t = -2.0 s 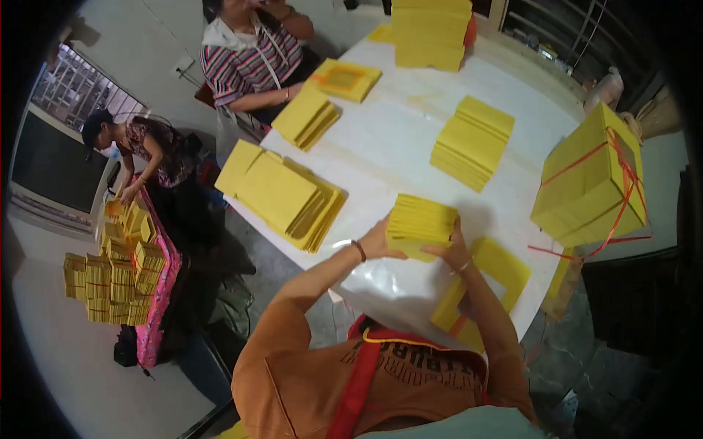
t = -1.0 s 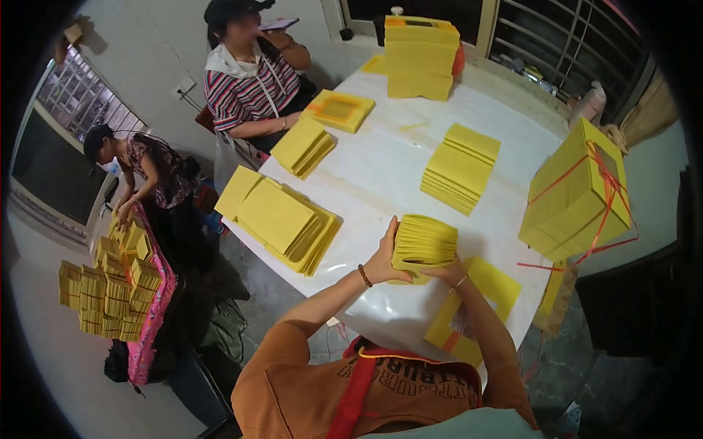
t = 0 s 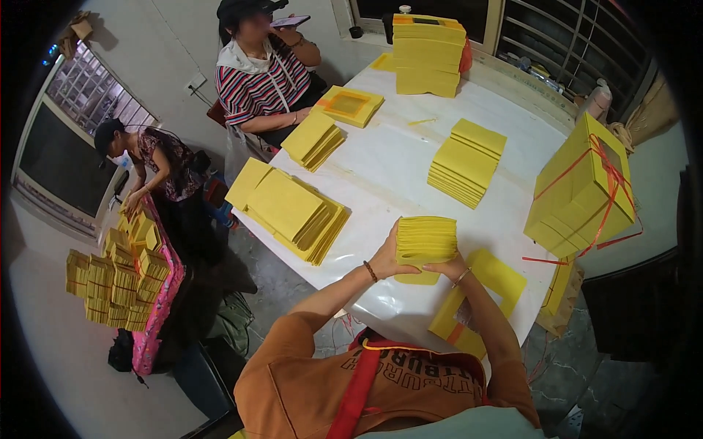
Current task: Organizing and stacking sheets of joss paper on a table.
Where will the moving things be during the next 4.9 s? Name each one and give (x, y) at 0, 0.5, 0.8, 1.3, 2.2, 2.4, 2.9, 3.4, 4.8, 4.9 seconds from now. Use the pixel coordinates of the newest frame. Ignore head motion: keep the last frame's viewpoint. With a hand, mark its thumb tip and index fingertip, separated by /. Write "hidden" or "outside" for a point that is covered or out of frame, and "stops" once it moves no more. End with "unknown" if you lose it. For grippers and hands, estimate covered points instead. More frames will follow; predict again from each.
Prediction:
thick stack of folded yellow joss paper: (426, 244) (416, 236) (448, 214) (493, 247) (478, 286) (437, 247) (406, 238) (440, 216) (463, 186) (468, 186)
left hand: (418, 270)/(402, 219) (412, 250)/(407, 221) (443, 224)/(439, 198) (459, 268)/(439, 195) (444, 302)/(450, 250) (411, 270)/(406, 226) (387, 262)/(388, 243) (419, 205)/(417, 211) (449, 168)/(446, 176) (449, 156)/(444, 166)
right hand: (423, 268)/(431, 233) (492, 194)/(518, 168) (483, 248)/(482, 220) (500, 276)/(493, 253) (477, 309)/(503, 278) (446, 271)/(472, 236) (417, 269)/(433, 236) (472, 208)/(458, 217) (485, 182)/(482, 189) (490, 183)/(494, 193)

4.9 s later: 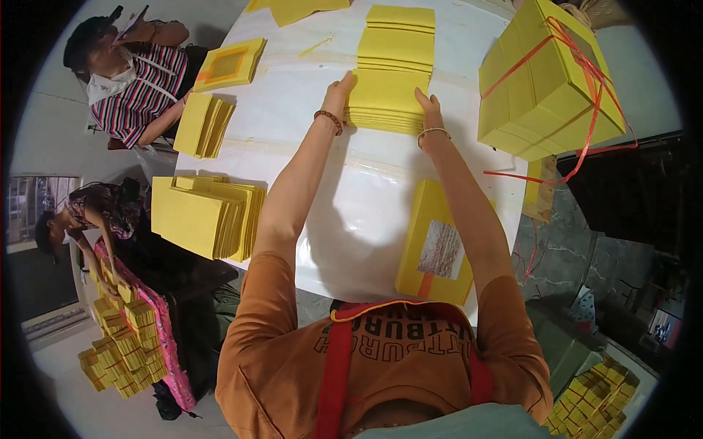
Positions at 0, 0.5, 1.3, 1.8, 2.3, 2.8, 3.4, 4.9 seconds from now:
thick stack of folded yellow joss paper: (388, 101) (389, 139) stops
left hand: (352, 73)/(353, 85) (352, 132)/(356, 128) (389, 242)/(391, 232) (398, 250)/(402, 240) (409, 266)/(413, 255) (406, 268)/(409, 256) (402, 255)/(391, 231) (410, 283)/(423, 260)
right hand: (416, 89)/(426, 96) (448, 123)/(441, 114) outside outside outside outside (492, 266)/(486, 252) (449, 275)/(449, 260)

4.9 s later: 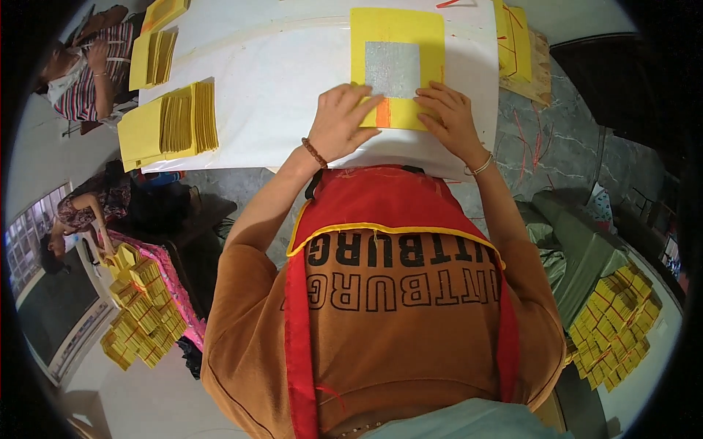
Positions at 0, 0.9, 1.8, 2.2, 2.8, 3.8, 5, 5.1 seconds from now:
yellow joss paper sheets with silver foil: (395, 69) (394, 67) (396, 65) (396, 89) (396, 67) (396, 60) (395, 62) (396, 49)
left hand: (375, 130)/(381, 95) (362, 101)/(360, 99) (363, 107)/(373, 79) (349, 100)/(376, 92) (362, 67)/(352, 79) (397, 77)/(404, 55) (392, 88)/(402, 64) (386, 76)/(398, 54)
right hand: (422, 115)/(418, 97) (453, 90)/(427, 94) (429, 98)/(427, 89) (435, 114)/(429, 103) (424, 84)/(433, 63) (421, 74)/(429, 59) (452, 78)/(446, 62) (460, 83)/(455, 67)

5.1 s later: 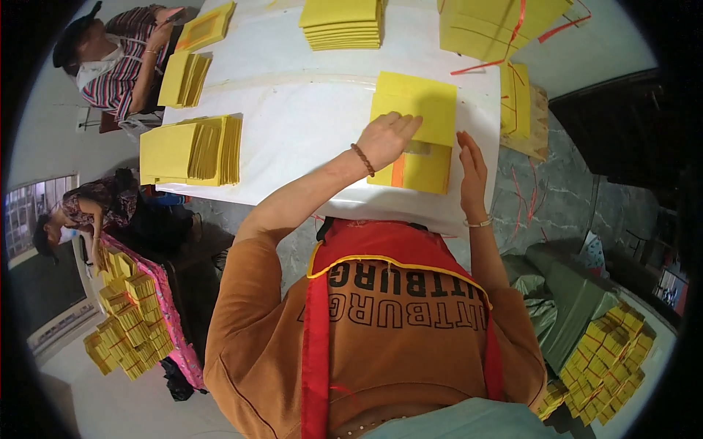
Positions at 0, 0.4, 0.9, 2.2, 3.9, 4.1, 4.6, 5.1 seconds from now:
yellow joss paper sheets with silver foil: (415, 116) (330, 93) stops
left hand: (403, 138)/(415, 119) (331, 114)/(337, 97) (341, 113)/(338, 98) (384, 186)/(397, 155) (387, 155)/(386, 157) (386, 155)/(387, 157) (386, 153)/(387, 156) (370, 150)/(392, 135)
right hand: (466, 149)/(462, 133) (461, 164)/(459, 154) (435, 168)/(437, 155) (440, 160)/(444, 142) (466, 145)/(444, 146) (465, 144)/(444, 146) (456, 150)/(444, 146) (441, 162)/(443, 146)

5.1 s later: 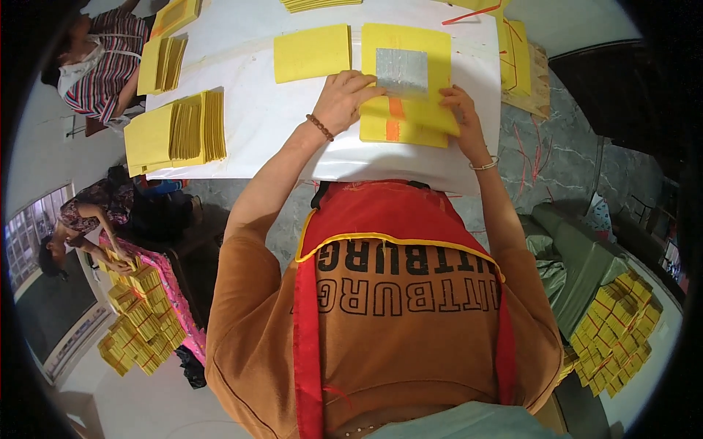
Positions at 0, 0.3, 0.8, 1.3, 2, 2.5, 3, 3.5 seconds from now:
yellow joss paper sheets with silver foil: (405, 83) (404, 113) (409, 89) (406, 85) (406, 94) (363, 67) (311, 56) (315, 57)
left hand: (360, 107)/(382, 88) (364, 130)/(378, 120) (376, 92)/(364, 97) (363, 73)/(353, 58) (407, 121)/(417, 92) (378, 78)/(399, 55) (311, 70)/(323, 47) (320, 84)/(325, 55)
right hand: (439, 115)/(439, 97) (438, 140)/(431, 129) (436, 106)/(443, 90) (435, 97)/(443, 81) (411, 125)/(428, 96) (491, 105)/(484, 93) (456, 118)/(452, 111) (456, 119)/(450, 112)

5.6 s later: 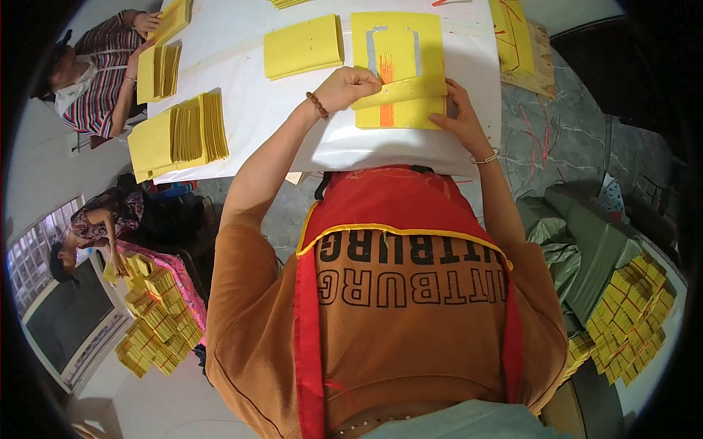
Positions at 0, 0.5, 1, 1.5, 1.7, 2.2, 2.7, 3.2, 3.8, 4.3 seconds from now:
yellow joss paper sheets with torn foil: (398, 64) (398, 61) (399, 67) (390, 53) (388, 52) (391, 50) (392, 52) (394, 57) (377, 52) (386, 53)
left hand: (378, 90)/(378, 94) (377, 88)/(378, 93) (374, 93)/(377, 97) (342, 80)/(350, 80) (338, 82)/(347, 82) (342, 86)/(349, 86) (342, 87)/(350, 86) (347, 93)/(352, 90) (327, 82)/(337, 74) (336, 91)/(344, 84)
right hand: (432, 116)/(438, 83) (425, 100)/(426, 77) (433, 88)/(455, 55) (441, 80)/(452, 60) (443, 76)/(443, 66) (450, 67)/(441, 62) (430, 80)/(446, 53) (439, 74)/(439, 60) (436, 77)/(437, 60) (433, 79)/(431, 62)

